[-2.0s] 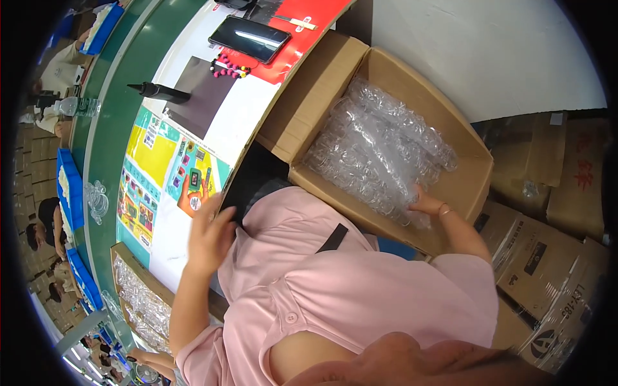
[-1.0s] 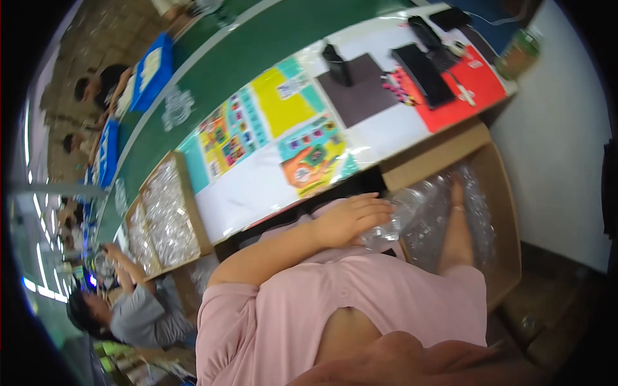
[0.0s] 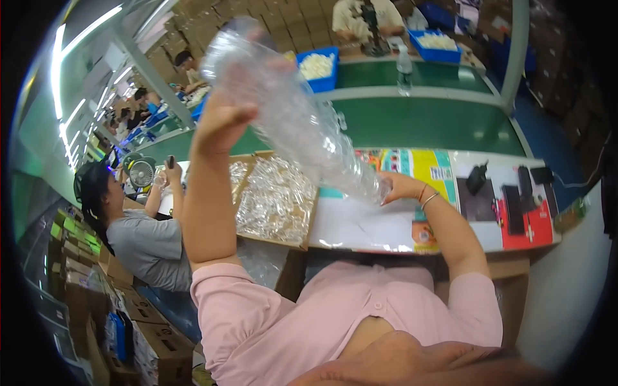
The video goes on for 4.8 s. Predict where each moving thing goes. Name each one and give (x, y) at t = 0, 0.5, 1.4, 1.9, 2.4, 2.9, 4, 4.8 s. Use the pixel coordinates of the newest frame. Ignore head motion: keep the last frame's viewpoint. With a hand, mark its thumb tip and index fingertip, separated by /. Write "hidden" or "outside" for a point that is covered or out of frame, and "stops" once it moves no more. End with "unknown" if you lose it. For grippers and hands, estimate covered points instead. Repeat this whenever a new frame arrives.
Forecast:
clear plastic wrapping: (295, 121) (339, 89) (363, 97) (245, 42) (338, 172) (348, 159) (370, 89) (350, 122)
clear plastic figurine body: hidden (318, 38) (425, 151) (420, 149) stops
clear plastic figurine body: hidden (340, 78) (355, 93) (210, 29) (319, 175) (296, 171) (290, 183) (321, 88)
clear plastic figurine body: (362, 181) (352, 160) (358, 167) (357, 150) (358, 147) (361, 167) stops
clear plastic figurine body: hidden (340, 116) (352, 129) (284, 66) (335, 199) stops
left hand: (255, 102)/(253, 48) (343, 84)/(314, 46) (361, 104)/(344, 69) (219, 37)/(209, 29) (324, 178)/(308, 158) (302, 168)/(293, 159) (298, 142)/(296, 134) (310, 85)/(306, 72)
right hand: (384, 204)/(373, 180) (377, 65)/(374, 34) (433, 136)/(435, 125) (472, 97)/(467, 85) (352, 145)/(346, 104) (359, 116)/(359, 113) (373, 55)/(373, 40) (397, 135)/(401, 130)

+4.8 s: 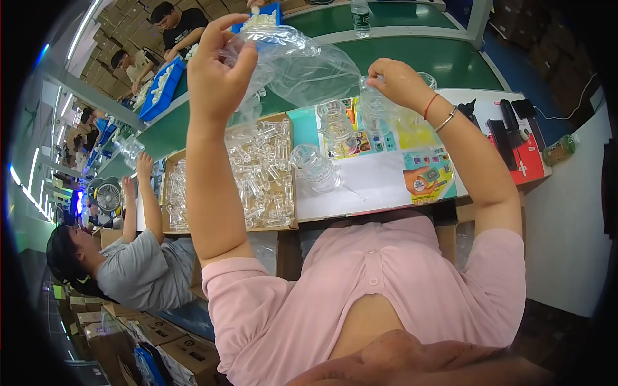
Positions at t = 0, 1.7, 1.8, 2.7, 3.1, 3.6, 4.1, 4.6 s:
clear plastic wrapping: (314, 77) (230, 258) stops
clear plastic figurine body: (413, 111) (413, 111) (413, 111) (421, 100) (423, 103) (424, 112) (416, 111) (416, 111)
clear plastic figurine body: (270, 46) (377, 103) stops
left hand: (259, 43)/(250, 28) (273, 279)/(270, 275) (274, 280)/(271, 276) (254, 277)/(248, 276) (240, 278)/(233, 274) (228, 249)/(227, 253) (241, 266)/(319, 125) (208, 385)/outside
right hand: (371, 83)/(374, 76) (449, 316)/(425, 312) (448, 316)/(424, 312) (420, 96)/(440, 70) (415, 113)/(428, 79) (417, 114)/(427, 83) (493, 116)/(492, 74) unknown

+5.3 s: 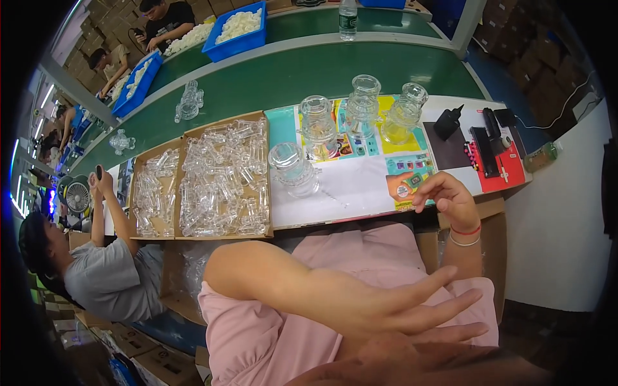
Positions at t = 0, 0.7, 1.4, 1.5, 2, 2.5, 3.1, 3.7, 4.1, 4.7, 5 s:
black glue bottle: (448, 122) (448, 122) (451, 125) (455, 125) (420, 167) (416, 168) (417, 166) (419, 167) (429, 177) (430, 144) (394, 195)
small clear plastic arm piece: hidden hidden hidden hidden hidden hidden hidden (166, 191) (320, 218) (350, 199) (345, 202)
left hand: (423, 315)/(470, 327) (248, 237)/(244, 238) (217, 207)/(212, 190) (214, 206)/(209, 188) (216, 205)/(213, 192) (217, 199)/(211, 191) (169, 213)/(161, 215) (160, 203)/(161, 197) (302, 229)/(300, 211) (340, 222)/(330, 201) (336, 227)/(325, 205)
right hand: (446, 201)/(428, 188) (467, 134)/(481, 129) (444, 128)/(451, 126) (446, 129)/(452, 127) (412, 173)/(414, 167) (407, 175)/(408, 171) (410, 170)/(410, 168) (413, 170)/(412, 167) (423, 191)/(432, 165) (469, 135)/(447, 122) (432, 191)/(418, 163)

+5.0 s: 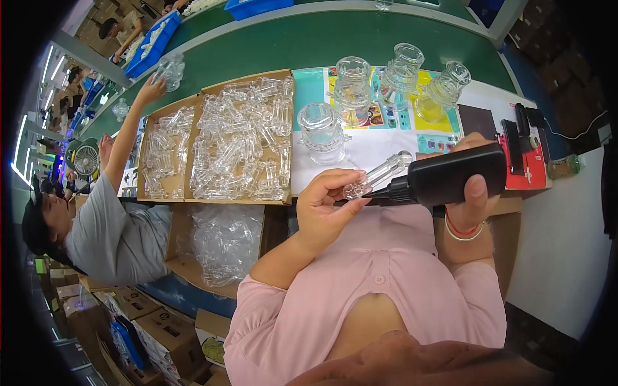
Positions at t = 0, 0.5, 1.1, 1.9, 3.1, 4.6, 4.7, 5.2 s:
black glue bottle: (449, 177) (440, 190) (441, 190) (439, 225) (431, 237) (465, 153) (467, 153) (460, 151)
small clear plastic arm piece: (379, 175) (378, 174) (380, 176) (372, 193) (375, 199) (388, 127) stops
left hand: (365, 201)/(357, 176) (367, 206)/(354, 181) (368, 206)/(359, 184) (364, 208)/(357, 181) (362, 216)/(352, 185) (391, 170)/(390, 153) (356, 178)/(354, 167) (231, 164)/(222, 156)
right hand: (480, 179)/(464, 146) (450, 200)/(453, 165) (451, 198)/(455, 165) (430, 251)/(453, 209) (428, 267)/(452, 233) (477, 145)/(462, 143) (477, 143)/(462, 140) (472, 140)/(458, 143)

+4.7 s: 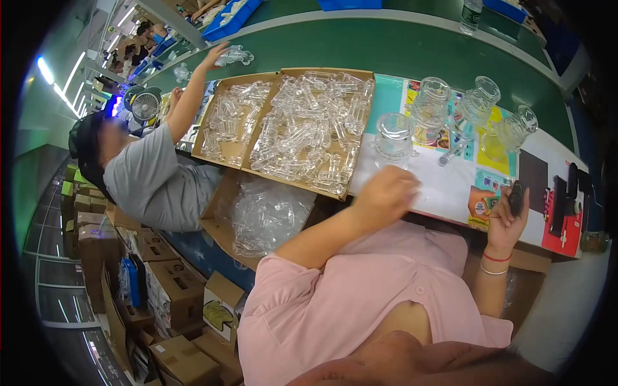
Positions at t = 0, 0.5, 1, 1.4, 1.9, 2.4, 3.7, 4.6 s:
black glue bottle: (516, 199) (510, 196) (510, 204) (514, 212) (511, 207) (513, 231) (496, 249) (485, 278)
small clear plastic arm piece: hidden (303, 133) (412, 244) (405, 261) (418, 198) (451, 199) (447, 204) (431, 219)
left hand: (412, 193)/(414, 183) (298, 147)/(290, 138) (414, 225)/(423, 206) (391, 260)/(409, 256) (404, 216)/(412, 192) (434, 218)/(431, 194) (425, 225)/(429, 207) (422, 233)/(424, 197)
right hand: (527, 192)/(515, 186) (524, 188)/(511, 187) (525, 196)/(515, 189) (532, 205)/(521, 205) (528, 200)/(519, 197) (533, 241)/(527, 210) (503, 260)/(515, 231) (476, 309)/(506, 272)

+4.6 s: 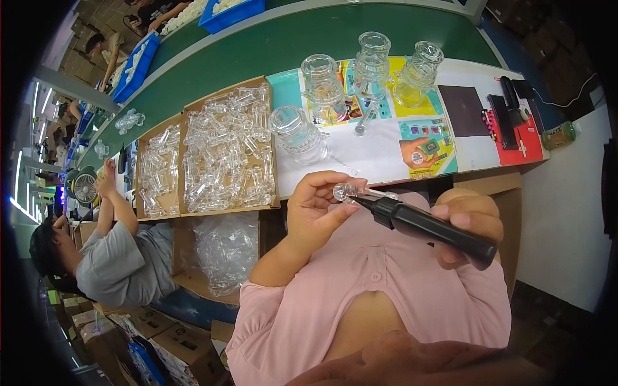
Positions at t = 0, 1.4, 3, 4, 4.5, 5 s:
black glue bottle: (435, 230) (422, 246) (452, 167) (470, 104) (445, 118) (445, 118)
small clear plastic arm piece: (359, 192) (366, 195) (362, 182) (365, 178) (375, 184) (386, 167)
left hand: (356, 209)/(342, 174) (355, 209)/(339, 182) (355, 199)/(343, 179) (364, 165)/(366, 159) (367, 177)/(361, 174) (321, 155)/(271, 135)
right hand: (441, 265)/(457, 213) (418, 272)/(440, 248) (475, 168)/(478, 129) (472, 105)/(489, 99) (389, 183)/(388, 151) (395, 159)/(392, 138)

